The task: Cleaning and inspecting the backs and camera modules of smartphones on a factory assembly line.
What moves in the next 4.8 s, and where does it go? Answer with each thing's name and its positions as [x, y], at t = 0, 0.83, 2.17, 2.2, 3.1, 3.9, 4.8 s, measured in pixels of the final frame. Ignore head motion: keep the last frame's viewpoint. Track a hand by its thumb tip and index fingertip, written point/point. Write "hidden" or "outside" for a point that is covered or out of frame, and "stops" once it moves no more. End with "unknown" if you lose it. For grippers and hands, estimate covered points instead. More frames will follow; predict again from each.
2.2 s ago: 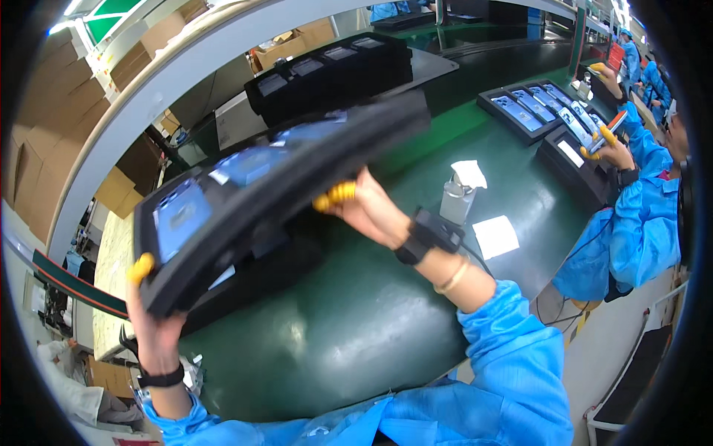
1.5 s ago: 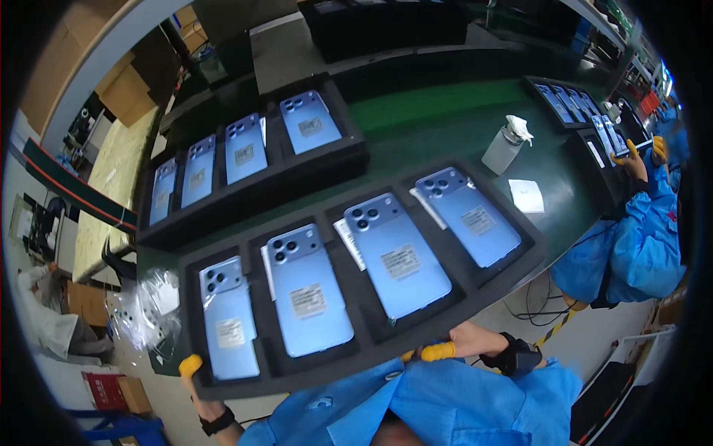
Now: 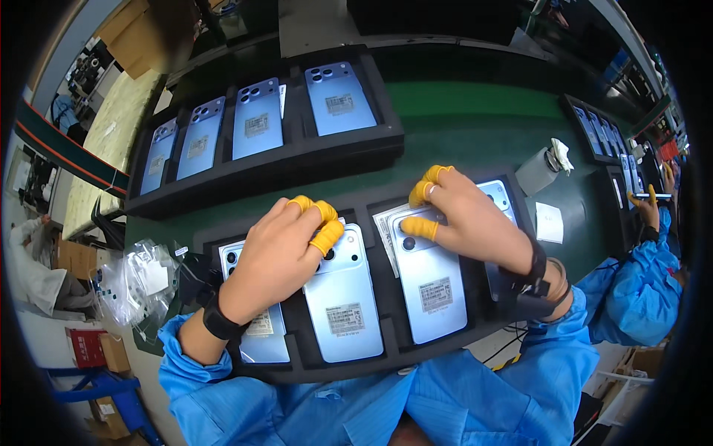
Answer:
light blue smartphone: [254, 312] [259, 312] [242, 267] stops
light blue smartphone: [341, 295] [329, 254] stops
light blue smartphone: [430, 277] [425, 247] stops
light blue smartphone: [504, 234] [495, 243] [496, 221] stops
clear protective films: hidden hidden [414, 236] [413, 236] [483, 207] [481, 202] [494, 104]
left hand: [329, 240]/[319, 225] [254, 254]/[246, 239] [415, 330]/[417, 312] [414, 328]/[416, 311] [480, 290]/[482, 269] [480, 276]/[489, 267] [455, 297]/[448, 273]
right hand: [412, 228]/[420, 205] [488, 207]/[489, 185] [445, 309]/[431, 285] [445, 310]/[431, 285] [508, 242]/[509, 228] [502, 278]/[495, 241] [569, 125]/[576, 110]

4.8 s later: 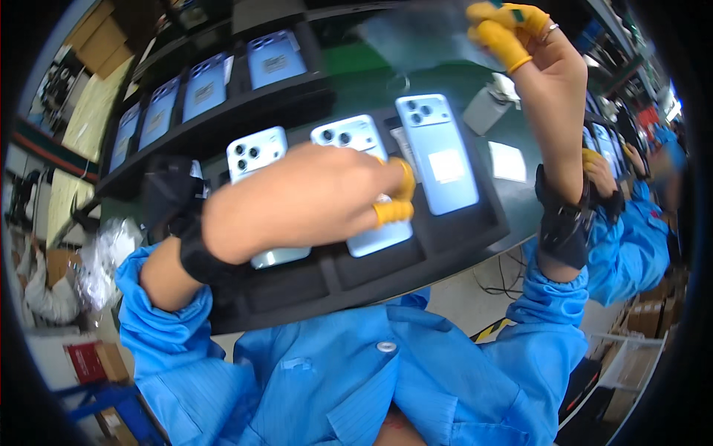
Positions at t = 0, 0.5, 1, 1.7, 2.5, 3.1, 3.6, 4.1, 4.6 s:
clear protective films: [418, 36] [291, 181] [294, 177] [216, 212] [164, 220] [114, 258] [117, 244] stops
white cleaning cloth: [505, 87] [505, 87] [505, 87] [505, 87] [505, 87] [505, 88] [505, 88] [491, 84] [334, 138]
left hand: [395, 220]/[387, 197] [260, 271]/[253, 260] [271, 294]/[268, 255] [196, 298]/[195, 286] [172, 267]/[143, 244] [108, 280]/[102, 262] [63, 238]/[58, 224] [166, 219]/[164, 183] [308, 152]/[301, 126]
right hand: [482, 28]/[488, 14] [299, 237]/[281, 217] [295, 184]/[289, 175] [228, 264]/[208, 246] [192, 260]/[158, 251] [479, 73]/[479, 33] [513, 110]/[512, 84] [511, 89]/[501, 75] [330, 120]/[321, 107]

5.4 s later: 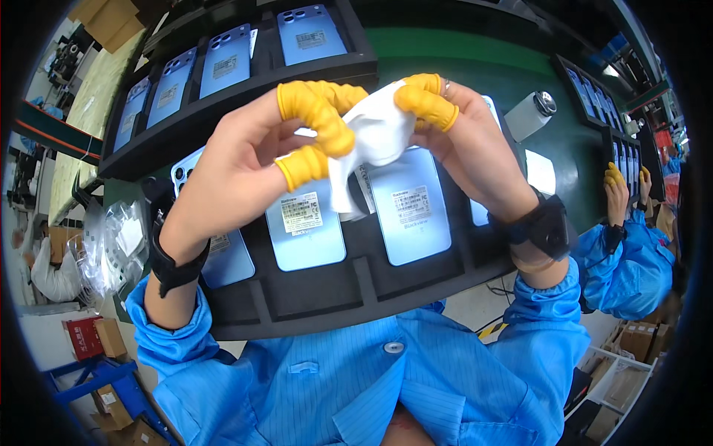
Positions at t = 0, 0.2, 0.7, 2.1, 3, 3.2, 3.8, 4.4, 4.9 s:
white cleaning cloth: [370, 139] [367, 155] [359, 101] [384, 152] [504, 75] [564, 79] [581, 98] [479, 138] [482, 129]
left hand: [338, 169]/[342, 125] [336, 131]/[356, 118] [349, 129]/[345, 88] [352, 153]/[352, 76] [281, 136]/[277, 78] [329, 199]/[337, 159] [444, 253]/[462, 213] [456, 255]/[450, 238] [456, 254]/[445, 237]
right hand: [412, 100]/[382, 92] [398, 112]/[382, 98] [365, 135]/[362, 111] [392, 132]/[373, 106] [506, 93]/[507, 60] [571, 94]/[575, 79] [587, 110]/[592, 93] [499, 157]/[491, 145] [496, 136]/[496, 136]

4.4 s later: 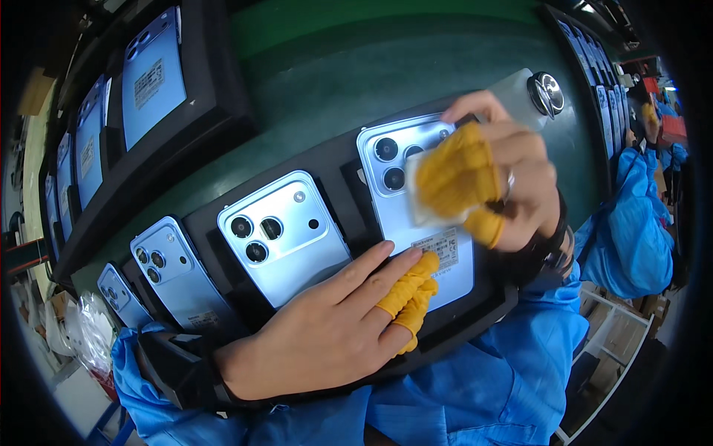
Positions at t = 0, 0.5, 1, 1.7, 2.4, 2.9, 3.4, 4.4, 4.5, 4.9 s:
white cleaning cloth: [429, 187] [436, 162] [421, 142] [443, 150] [452, 147] [392, 170] [386, 137] [426, 126] [443, 158] [422, 153]
left hand: [400, 336]/[392, 313] [400, 333]/[387, 311] [404, 329]/[392, 310] [407, 330]/[389, 308] [406, 328]/[389, 309] [409, 323]/[396, 312] [423, 321]/[406, 308] [423, 322]/[410, 298] [422, 322]/[409, 299] [412, 326]/[401, 301]
right hand: [465, 211]/[452, 191] [464, 163]/[464, 163] [451, 152]/[464, 154] [458, 178]/[457, 176] [475, 158]/[466, 156] [424, 195]/[425, 189] [441, 165]/[434, 151] [476, 159]/[457, 147] [483, 177]/[483, 177] [456, 186]/[462, 187]

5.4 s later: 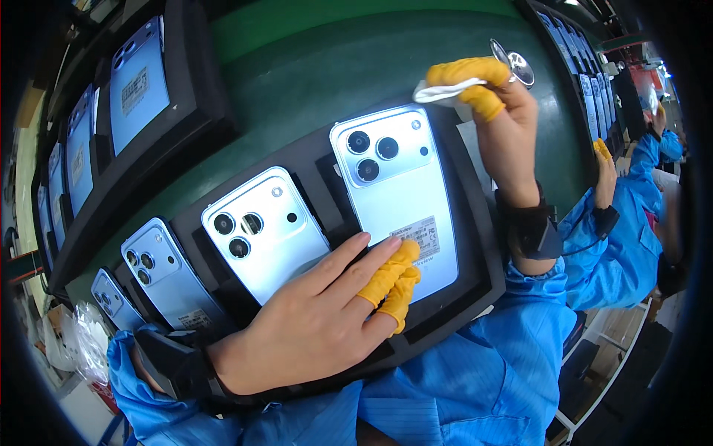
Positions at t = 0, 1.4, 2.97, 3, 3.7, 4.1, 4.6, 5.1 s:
white cleaning cloth: [446, 90] [374, 169] [424, 118] [427, 117] [476, 66] [419, 97] [387, 135] [382, 149]
left hand: [386, 323]/[380, 296] [378, 322]/[365, 298] [387, 318]/[382, 291] [387, 318]/[382, 291] [389, 317]/[373, 299] [397, 317]/[377, 305] [399, 316]/[381, 303] [395, 318]/[375, 307]
right hand: [468, 89]/[454, 71] [403, 182]/[417, 181] [439, 131]/[428, 109] [437, 136]/[425, 112] [481, 81]/[481, 46] [422, 123]/[410, 91] [424, 148]/[418, 148] [423, 172]/[409, 161]

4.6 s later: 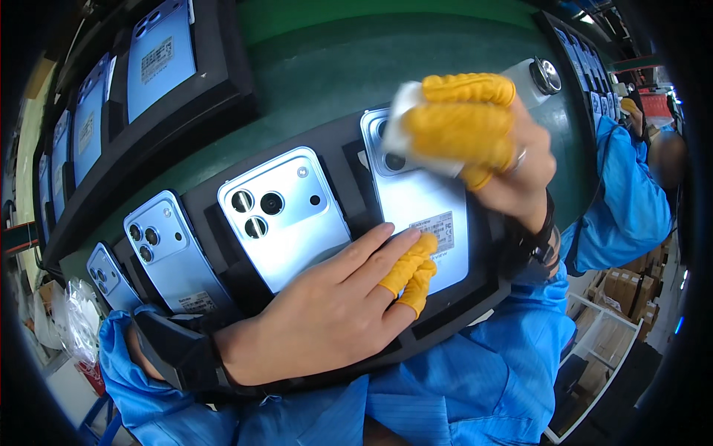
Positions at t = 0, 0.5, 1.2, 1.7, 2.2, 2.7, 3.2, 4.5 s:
white cleaning cloth: [412, 129] [405, 143] [428, 129] [441, 142] [496, 125] [297, 212] [593, 66] [319, 100]
left hand: [408, 311]/[391, 297] [404, 314]/[384, 301] [405, 316]/[383, 297] [402, 313]/[387, 290] [373, 344]/[367, 325] [316, 354]/[311, 342] [304, 331]/[327, 304] [297, 359]/[293, 350]
right hand: [447, 145]/[442, 144] [443, 169]/[432, 156] [462, 140]/[457, 129] [477, 156]/[464, 138] [508, 149]/[493, 91] [346, 225]/[339, 223] [596, 76]/[601, 58] [352, 102]/[323, 62]

